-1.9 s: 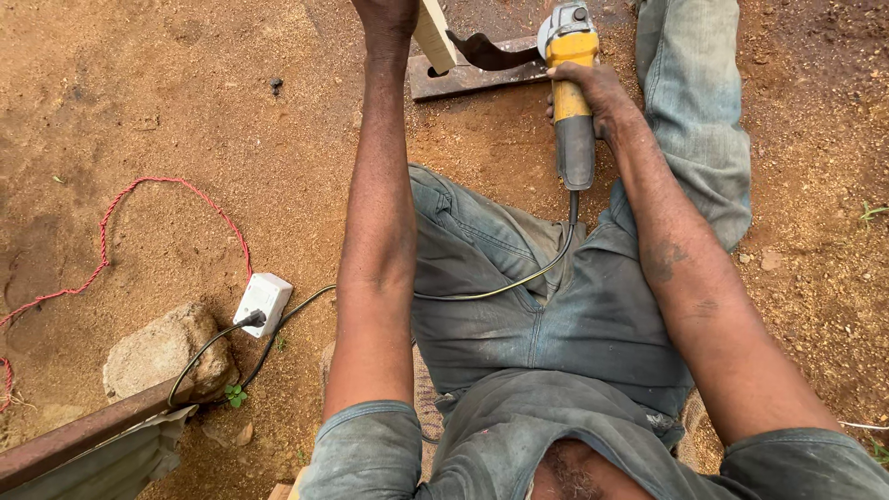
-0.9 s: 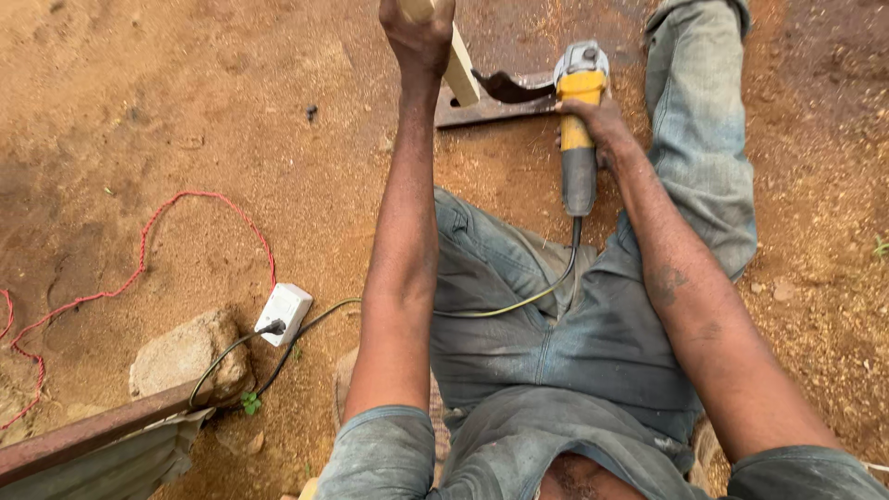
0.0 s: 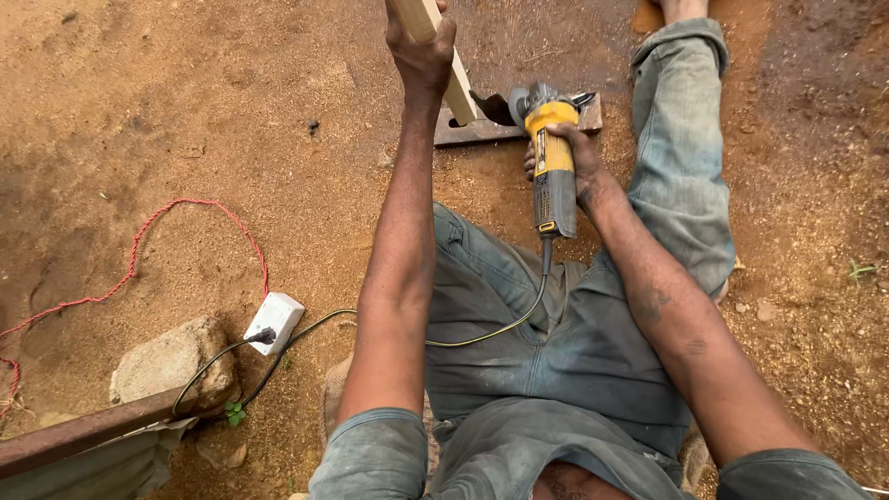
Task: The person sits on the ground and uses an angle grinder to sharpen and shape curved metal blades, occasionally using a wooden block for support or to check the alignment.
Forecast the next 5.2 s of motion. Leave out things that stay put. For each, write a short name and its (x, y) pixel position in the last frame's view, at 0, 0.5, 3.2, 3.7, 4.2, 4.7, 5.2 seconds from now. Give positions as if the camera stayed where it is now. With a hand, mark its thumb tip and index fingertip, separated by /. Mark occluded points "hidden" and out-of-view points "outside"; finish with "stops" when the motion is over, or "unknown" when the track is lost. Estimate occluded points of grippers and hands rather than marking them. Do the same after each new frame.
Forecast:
yellow angle grinder: (553, 157) (559, 153) (589, 132) (564, 134) (597, 135) (637, 138) (655, 127)
curved blade with wooden block handle: (457, 89) (459, 82) hidden hidden (455, 81) (414, 123) (417, 137)
right hand: (552, 130)/(530, 145) (553, 124)/(538, 136) (574, 110)/(581, 111) (549, 115)/(547, 122) (583, 112)/(588, 115) (641, 111)/(631, 105) (659, 102)/(644, 91)

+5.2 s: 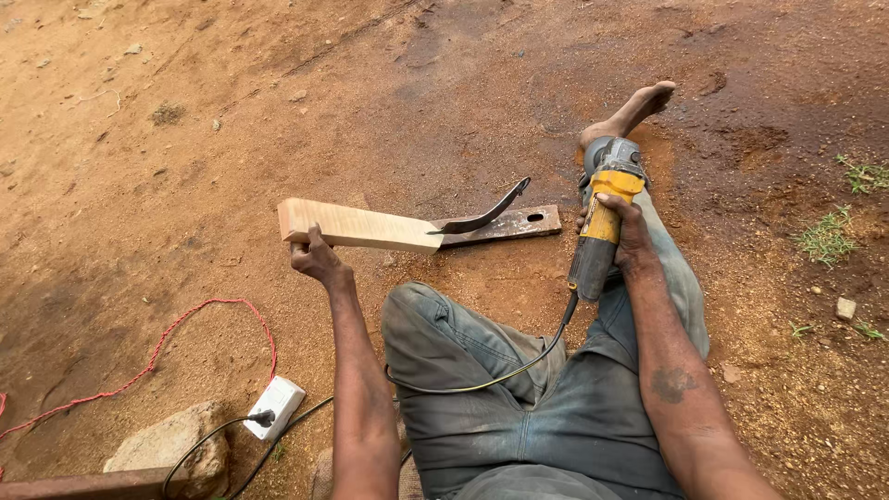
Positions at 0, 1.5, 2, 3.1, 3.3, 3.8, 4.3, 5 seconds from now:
yellow angle grinder: (604, 218) (570, 276) (562, 269) (569, 255) stops
curved blade with wooden block handle: (410, 232) (439, 272) stops
left hand: (314, 224)/(312, 226) (394, 385)/(381, 375) (560, 274)/(576, 292) (568, 264)/(592, 293) stops
right hand: (603, 199)/(592, 192) (555, 263)/(555, 259) (544, 260)/(549, 259) (546, 251)/(551, 247) stops

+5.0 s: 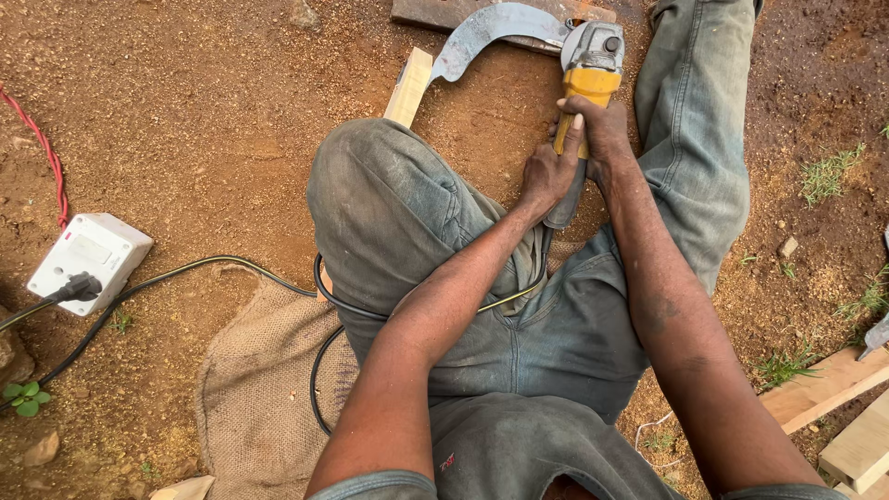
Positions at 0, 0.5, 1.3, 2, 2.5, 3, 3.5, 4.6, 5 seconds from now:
yellow angle grinder: (581, 118) (591, 122) (586, 117) (585, 113) (570, 108) (569, 102) (561, 100) (528, 105) (527, 107)
left hand: (576, 130)/(573, 169) (583, 132)/(572, 175) (579, 129)/(573, 172) (582, 124)/(578, 160) (567, 119)/(572, 155) (562, 114)/(571, 148) (554, 113)/(559, 134) (526, 120)/(549, 143) (525, 123)/(533, 138)
right hand: (566, 105)/(569, 100) (578, 108)/(581, 103) (570, 103)/(571, 99) (571, 99)/(571, 96) (556, 95)/(557, 89) (548, 93)/(552, 88) (538, 91)/(542, 85) (504, 114)/(507, 99) (501, 116)/(505, 99)

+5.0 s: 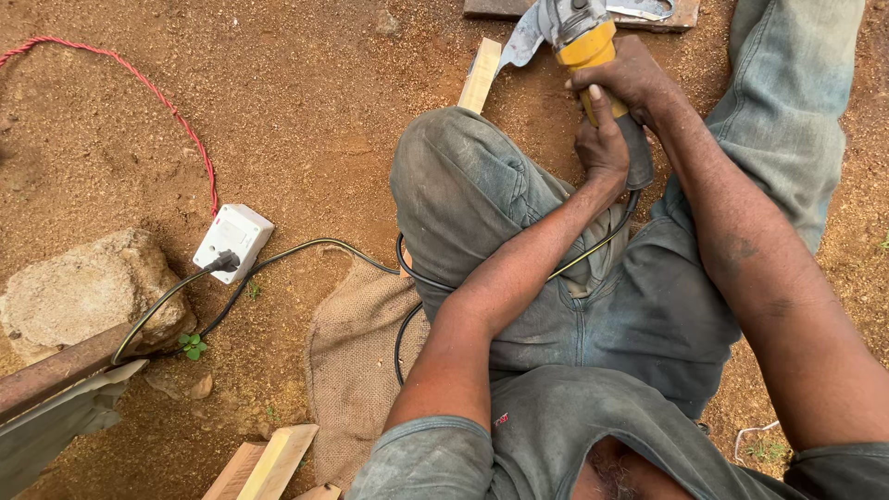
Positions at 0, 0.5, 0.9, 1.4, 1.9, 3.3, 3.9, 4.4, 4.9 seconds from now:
yellow angle grinder: (599, 76) (600, 76) (595, 81) (579, 95) (610, 69) (659, 88) (646, 79) (653, 82) (654, 82)
left hand: (592, 93)/(610, 109) (599, 85)/(627, 117) (601, 90)/(617, 110) (590, 104)/(598, 116) (616, 82)/(622, 127) (654, 96)/(641, 139) (640, 90)/(643, 130) (644, 91)/(645, 133) (647, 94)/(646, 140)
right hand: (571, 90)/(577, 72) (575, 84)/(584, 70) (574, 86)/(578, 75) (566, 106)/(564, 81) (595, 65)/(595, 59) (643, 69)/(642, 69) (627, 67)/(629, 62) (632, 66)/(635, 61) (635, 69)/(639, 65)

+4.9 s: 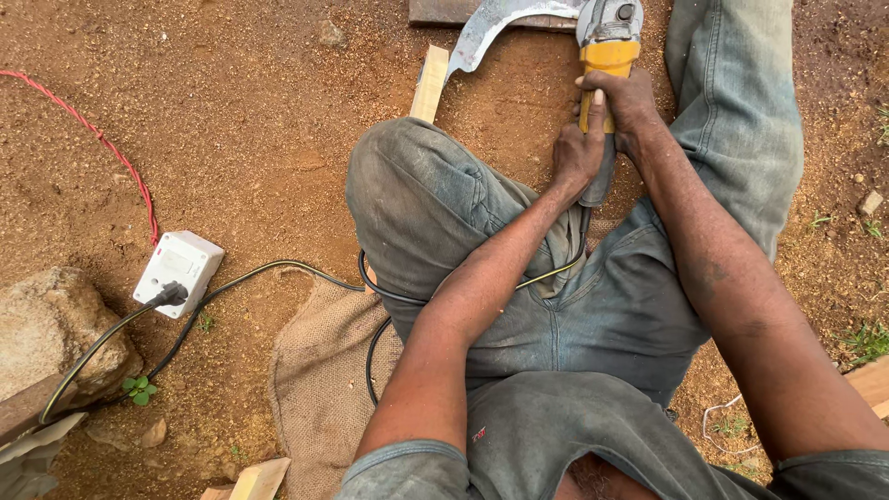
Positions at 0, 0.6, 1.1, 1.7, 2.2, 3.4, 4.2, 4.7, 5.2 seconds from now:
yellow angle grinder: (604, 92) (607, 90) (603, 84) (582, 78) (567, 73) (734, 159) (742, 140) (760, 135) (625, 77)
curved blade with wooden block handle: (431, 82) (431, 82) (431, 82) (431, 82) (431, 82) (430, 147) (393, 115) (445, 140) (438, 135)
left hand: (599, 103)/(601, 146) (600, 101)/(599, 143) (599, 99)/(601, 137) (573, 88)/(576, 123) (564, 91)/(575, 121) (472, 164)/(468, 164) (392, 191)/(389, 182) (356, 206)/(354, 191) (419, 22)/(420, 32)
right hand: (585, 81)/(589, 76) (586, 78)/(590, 74) (585, 75)/(588, 68) (564, 68)/(567, 63) (547, 74)/(548, 63) (749, 140)/(738, 117) (765, 114)/(746, 82) (788, 103)/(762, 73) (609, 56)/(603, 41)

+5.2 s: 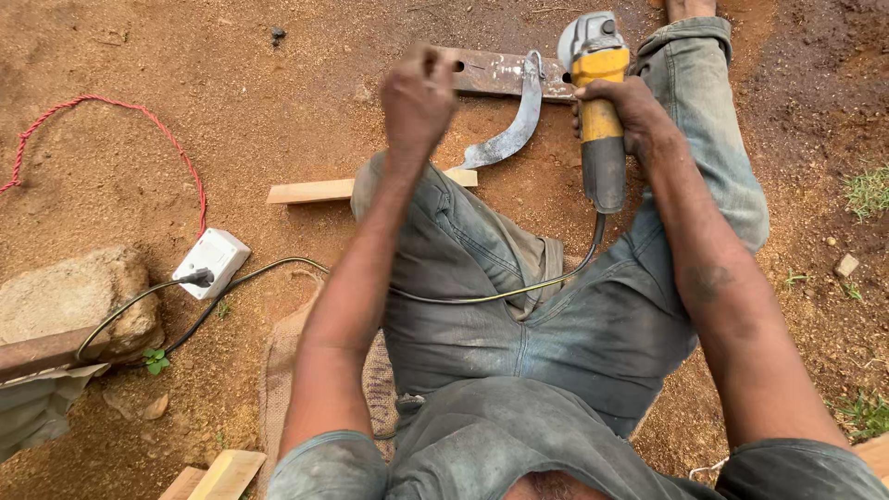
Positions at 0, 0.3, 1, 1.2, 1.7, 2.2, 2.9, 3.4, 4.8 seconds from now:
yellow angle grinder: (600, 114) (561, 85) (562, 78) (561, 82) (560, 82) (559, 84) (565, 84) (559, 92) (562, 111)
left hand: (438, 68)/(440, 75) (566, 87)/(575, 109) (568, 95)/(576, 121) (566, 93)/(574, 128) (561, 90)/(575, 122) (560, 88)/(567, 101) (569, 98)/(575, 130) (561, 97)/(555, 106) (559, 116)/(556, 120)
right hand: (583, 96)/(581, 90) (539, 75)/(538, 72) (541, 69)/(543, 67) (541, 71)/(542, 72) (538, 72)/(538, 70) (537, 77)/(536, 69) (543, 75)/(547, 75) (541, 90)/(543, 79) (544, 109)/(548, 95)

